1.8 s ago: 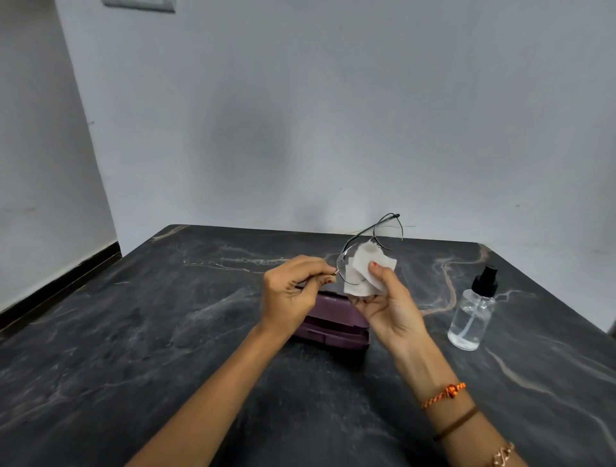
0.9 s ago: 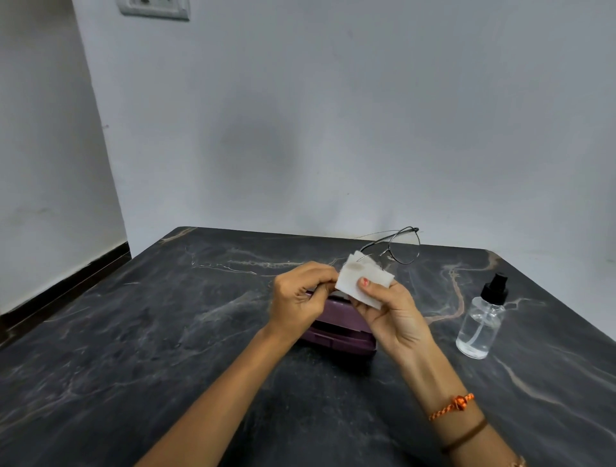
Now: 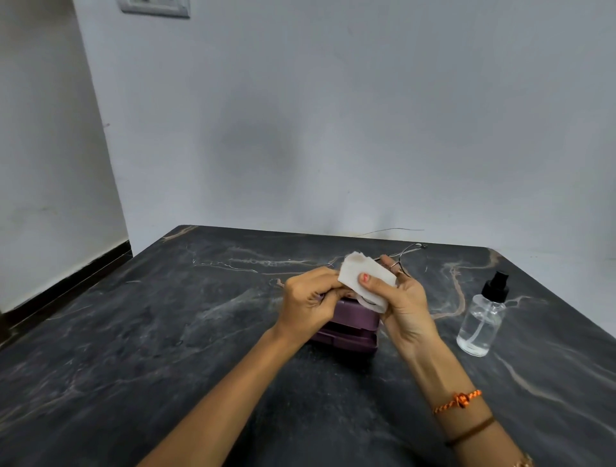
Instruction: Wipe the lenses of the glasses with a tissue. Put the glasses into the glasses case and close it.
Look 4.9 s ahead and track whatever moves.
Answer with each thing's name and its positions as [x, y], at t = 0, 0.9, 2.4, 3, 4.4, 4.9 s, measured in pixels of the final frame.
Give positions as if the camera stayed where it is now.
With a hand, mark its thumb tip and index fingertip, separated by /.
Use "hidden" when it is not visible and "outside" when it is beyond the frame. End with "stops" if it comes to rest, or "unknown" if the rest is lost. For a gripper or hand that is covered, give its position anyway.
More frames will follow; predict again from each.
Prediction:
thin metal-framed glasses: [390, 263] [392, 268] [330, 241] [331, 244] [366, 272] [354, 268]
white tissue: [366, 279] [378, 279] [407, 287] [399, 313] [415, 328] [415, 328]
left hand: [344, 283]/[350, 279] [333, 273]/[340, 270] [282, 242]/[281, 232] [284, 244]/[280, 231] [319, 262]/[319, 247] [317, 261]/[314, 248]
right hand: [361, 279]/[373, 256] [369, 275]/[368, 257] [407, 281]/[423, 269] [408, 305]/[412, 287] [405, 262]/[388, 266] [394, 264]/[379, 268]

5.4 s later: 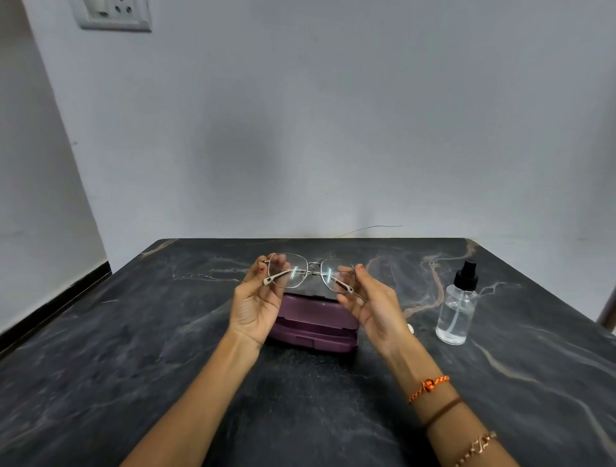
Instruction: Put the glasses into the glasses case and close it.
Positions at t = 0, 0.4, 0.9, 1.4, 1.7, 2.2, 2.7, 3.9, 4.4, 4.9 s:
thin metal-framed glasses: [314, 272] [296, 278] [196, 328] [200, 340] [197, 345] [202, 353] stops
white tissue: [410, 328] [410, 328] [410, 328] [410, 328] [410, 328] [410, 328] [410, 328] [380, 317] [381, 300] [329, 324]
left hand: [275, 276]/[272, 262] [256, 266]/[259, 260] [156, 321]/[164, 317] [163, 324]/[171, 327] [162, 331]/[167, 332] [164, 320]/[163, 315] [221, 338]/[202, 300] [288, 303]/[286, 306] [302, 309]/[300, 301] [298, 302]/[297, 292]
right hand: [352, 267]/[337, 271] [335, 278]/[329, 284] [248, 313]/[237, 319] [248, 324]/[239, 329] [246, 325]/[240, 322] [230, 331]/[241, 307] [292, 335]/[291, 310] [398, 313]/[403, 324] [395, 287]/[387, 292] [323, 307]/[319, 310]

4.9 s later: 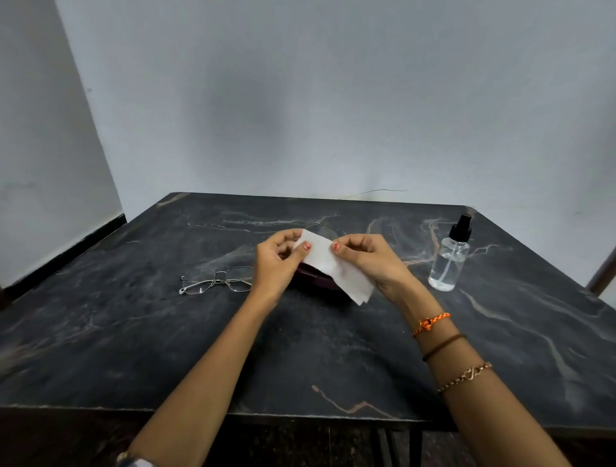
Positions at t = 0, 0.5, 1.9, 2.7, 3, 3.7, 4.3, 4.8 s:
white tissue: [333, 265] [323, 252] [323, 272] [331, 275] [333, 274] [333, 279] [328, 278] [328, 278]
left hand: [306, 244]/[306, 234] [291, 237]/[292, 231] [290, 273]/[290, 260] [308, 279]/[306, 271] [307, 281]/[309, 275] [307, 288]/[306, 281] [306, 257]/[302, 247] [201, 246]/[201, 248]
right hand: [330, 247]/[325, 250] [338, 253]/[336, 252] [345, 273]/[350, 269] [355, 277]/[354, 278] [360, 284]/[355, 282] [359, 284]/[351, 278] [354, 252]/[350, 233] [281, 275]/[281, 274]

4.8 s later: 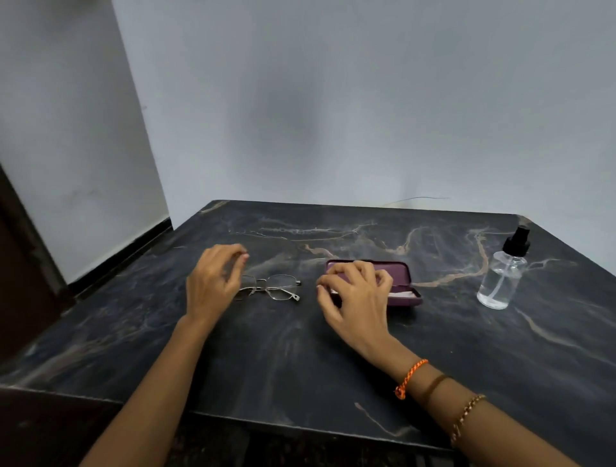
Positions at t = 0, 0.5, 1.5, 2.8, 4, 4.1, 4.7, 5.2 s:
thin metal-framed glasses: [260, 288] [260, 288] [317, 252] [371, 294] [371, 296] [371, 296] [371, 296] hidden
purple glasses case: [380, 283] [380, 283] [380, 283] [380, 283] [374, 284] [374, 285] [375, 288] [372, 293]
left hand: [244, 254]/[244, 256] [217, 285]/[226, 271] [273, 253]/[278, 245] [329, 285]/[334, 274] [344, 297]/[327, 258] [345, 297]/[328, 258] [347, 302]/[332, 254] [349, 310]/[346, 268]
right hand: [322, 286]/[321, 284] [305, 305]/[310, 290] [366, 242]/[364, 242] [409, 292]/[410, 290] [400, 290]/[416, 255] [396, 301]/[415, 250] [389, 316]/[405, 269] [381, 312]/[377, 276]

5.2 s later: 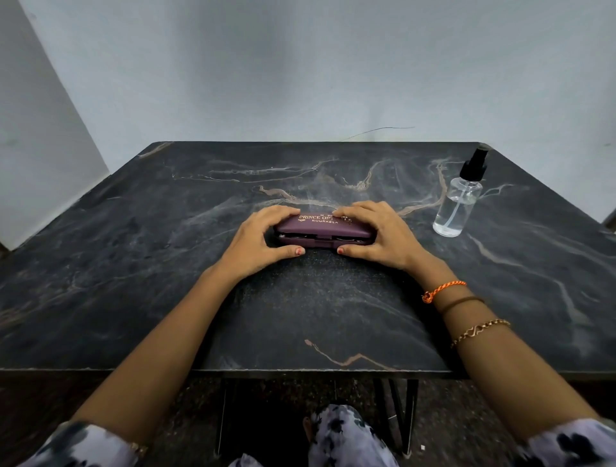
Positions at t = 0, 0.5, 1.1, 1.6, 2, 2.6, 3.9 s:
left hand: [304, 250]/[299, 207] [296, 241]/[300, 204] [294, 237]/[302, 206] [294, 235]/[302, 204] [292, 236]/[300, 205] [301, 237]/[303, 204] [314, 197]/[294, 167]
right hand: [337, 249]/[333, 213] [331, 242]/[323, 206] [332, 242]/[322, 207] [331, 240]/[320, 204] [343, 256]/[339, 222] [333, 241]/[331, 206] [338, 197]/[357, 157]

